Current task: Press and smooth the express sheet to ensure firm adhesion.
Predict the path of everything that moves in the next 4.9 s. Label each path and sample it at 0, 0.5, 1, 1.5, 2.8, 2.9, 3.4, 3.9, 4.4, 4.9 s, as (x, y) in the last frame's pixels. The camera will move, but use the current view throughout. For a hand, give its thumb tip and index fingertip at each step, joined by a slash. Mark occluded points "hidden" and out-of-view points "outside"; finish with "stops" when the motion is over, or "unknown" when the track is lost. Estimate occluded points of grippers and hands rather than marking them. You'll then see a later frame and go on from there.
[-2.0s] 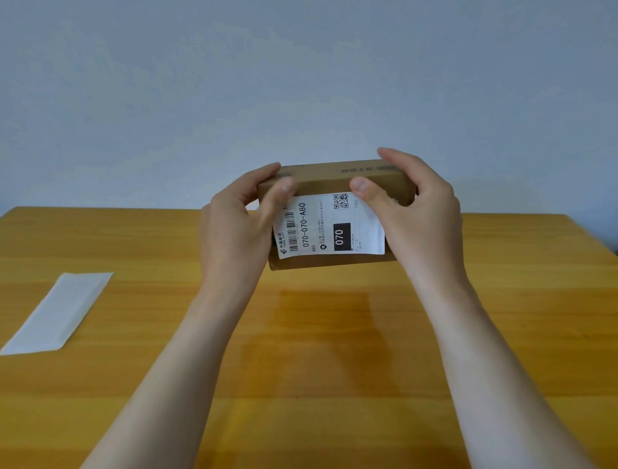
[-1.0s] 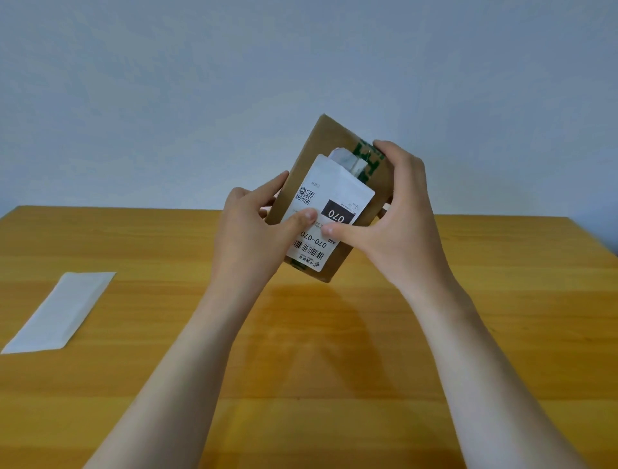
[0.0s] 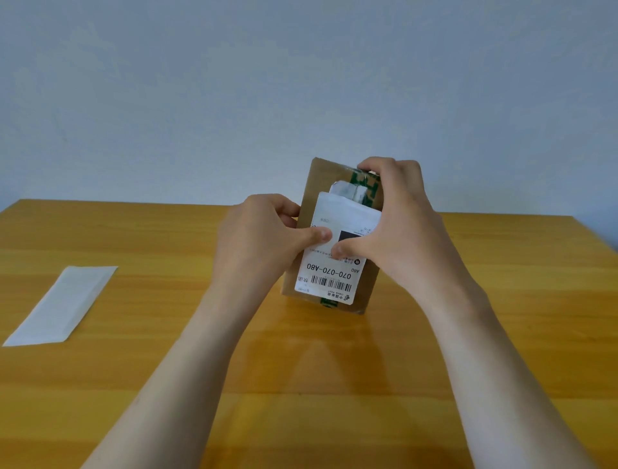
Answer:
cardboard box with shipping label: (336, 237) (334, 233) (335, 239) (342, 242) (335, 249) (337, 249) (342, 250) (329, 240) (327, 244) (328, 247)
left hand: (327, 227)/(301, 220) (326, 240)/(312, 175) (328, 247)/(296, 207) (343, 254)/(305, 157) (316, 197)/(298, 171) (317, 197)/(300, 171) (333, 192)/(308, 167) (337, 243)/(287, 163) (334, 245)/(290, 170) (335, 231)/(288, 173)
right hand: (331, 251)/(358, 168) (327, 251)/(363, 161) (330, 261)/(364, 173) (341, 269)/(352, 171) (321, 235)/(352, 183) (323, 229)/(355, 182) (331, 202)/(362, 187) (313, 237)/(358, 159) (322, 269)/(351, 169) (319, 253)/(356, 175)

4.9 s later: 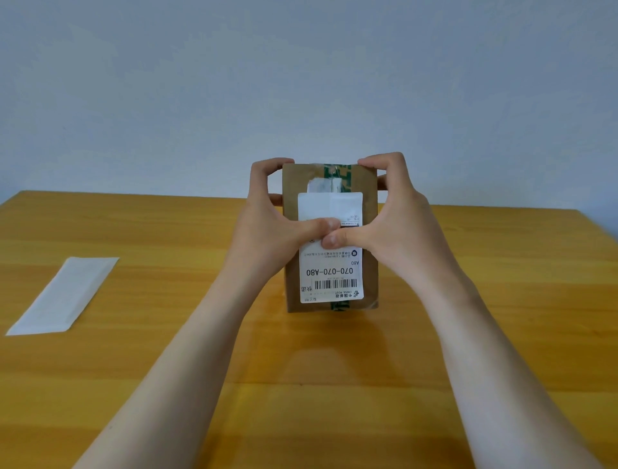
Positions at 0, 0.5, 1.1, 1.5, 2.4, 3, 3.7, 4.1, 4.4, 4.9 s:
cardboard box with shipping label: (330, 238) (332, 243) (320, 229) (319, 230) (317, 232) (324, 233) (323, 234) (326, 229) (318, 222) (326, 220)
left hand: (337, 222)/(290, 162) (335, 200)/(288, 168) (324, 209)/(272, 156) (330, 236)/(284, 161) (329, 216)/(280, 167) (336, 214)/(306, 168) (324, 178)/(302, 173) (325, 185)/(303, 158) (321, 199)/(286, 152) (334, 231)/(302, 151)
right hand: (321, 244)/(358, 165) (320, 222)/(368, 175) (322, 234)/(347, 156) (313, 260)/(344, 156) (317, 237)/(348, 214) (317, 234)/(345, 147) (327, 197)/(340, 160) (317, 253)/(355, 154) (324, 249)/(347, 154) (320, 254)/(351, 154)

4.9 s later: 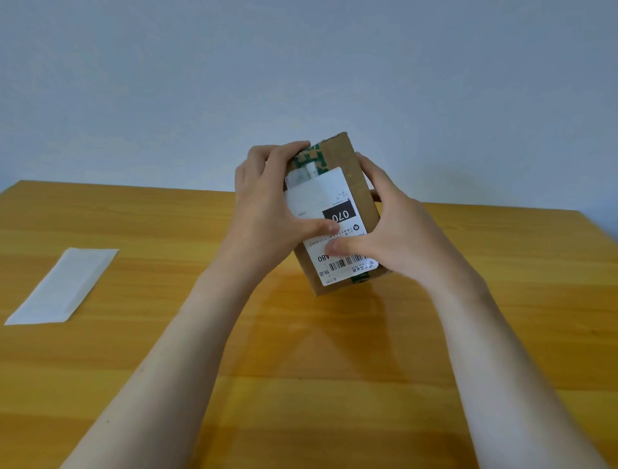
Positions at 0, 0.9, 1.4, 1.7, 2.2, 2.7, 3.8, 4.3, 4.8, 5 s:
cardboard box with shipping label: (328, 216) (326, 219) (324, 221) (325, 221) (324, 223) (324, 227) (319, 237) (325, 247) (329, 252) (330, 253)
left hand: (337, 226)/(306, 145) (337, 213)/(294, 163) (334, 200)/(285, 170) (338, 194)/(288, 173) (335, 193)/(282, 177) (330, 181)/(277, 185) (307, 184)/(264, 193) (324, 232)/(290, 176) (331, 232)/(303, 211) (331, 222)/(300, 213)
right hand: (322, 249)/(355, 149) (323, 230)/(351, 165) (322, 227)/(348, 170) (325, 215)/(348, 176) (320, 214)/(346, 178) (319, 210)/(343, 192) (323, 248)/(353, 194) (330, 250)/(353, 189) (325, 246)/(360, 217) (331, 227)/(366, 220)

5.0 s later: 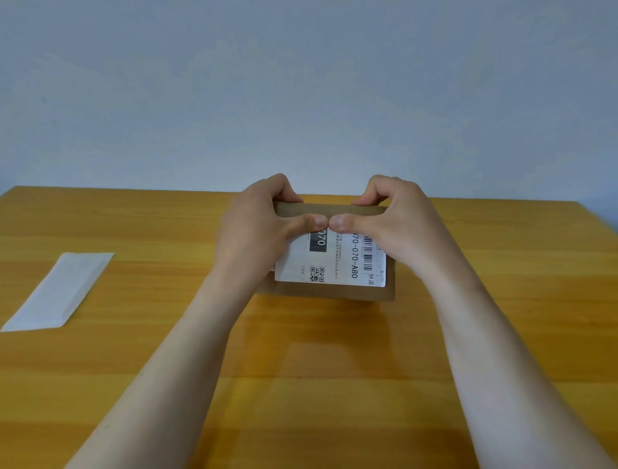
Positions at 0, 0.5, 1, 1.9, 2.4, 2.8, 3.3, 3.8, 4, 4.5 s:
cardboard box with shipping label: (325, 250) (326, 234) (315, 221) (330, 228) (329, 237) (330, 240) (330, 244) (334, 231) (333, 236) (332, 241)
left hand: (326, 220)/(295, 211) (313, 194)/(292, 196) (281, 183)/(262, 186) (334, 220)/(297, 135) (330, 193)/(297, 160) (315, 177)/(297, 167) (297, 147)/(282, 184) (339, 205)/(298, 148) (336, 224)/(294, 157) (332, 210)/(294, 163)
right hand: (326, 225)/(361, 217) (332, 203)/(351, 181) (333, 212)/(371, 195) (321, 242)/(348, 156) (312, 225)/(353, 165) (311, 208)/(358, 177) (310, 183)/(356, 189) (320, 232)/(351, 148) (321, 245)/(354, 157) (324, 225)/(361, 169)

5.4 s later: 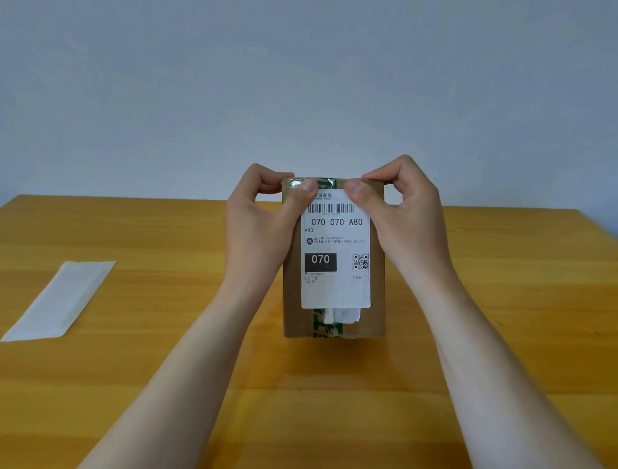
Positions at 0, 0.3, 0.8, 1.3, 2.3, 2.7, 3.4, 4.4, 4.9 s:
cardboard box with shipping label: (333, 257) (334, 257) (331, 228) (329, 228) (330, 231) (328, 231) (332, 240) (332, 235) (331, 229)
left hand: (309, 182)/(289, 189) (303, 177)/(290, 185) (319, 196)/(288, 153) (328, 226)/(288, 151) (313, 279)/(298, 189) (324, 262)/(314, 201) (331, 217)/(294, 166) (333, 215)/(295, 155) (325, 260)/(294, 163)
right hand: (346, 181)/(368, 185) (364, 175)/(366, 187) (337, 196)/(366, 147) (327, 237)/(365, 155) (351, 278)/(383, 159) (344, 272)/(380, 156) (333, 221)/(373, 173) (335, 212)/(366, 162) (344, 279)/(365, 166)

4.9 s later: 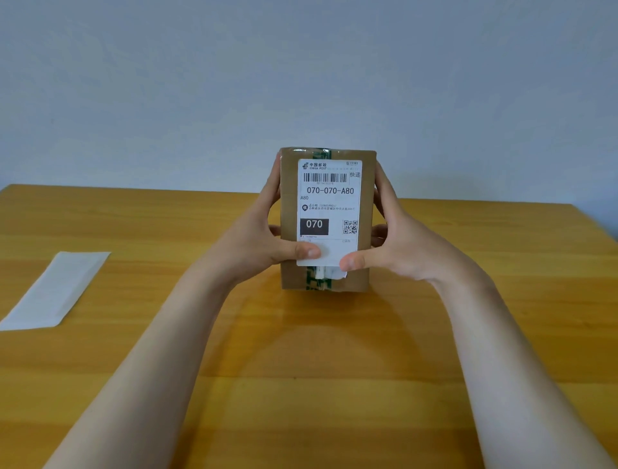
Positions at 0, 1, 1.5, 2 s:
cardboard box with shipping label: (327, 220) (341, 269) (337, 277) (335, 279)
left hand: (321, 251)/(291, 153) (305, 329)/(314, 228) (304, 337)/(309, 262) (311, 320)/(308, 274)
right hand: (340, 270)/(362, 158) (368, 330)/(360, 234) (374, 336)/(359, 272) (371, 318)/(352, 299)

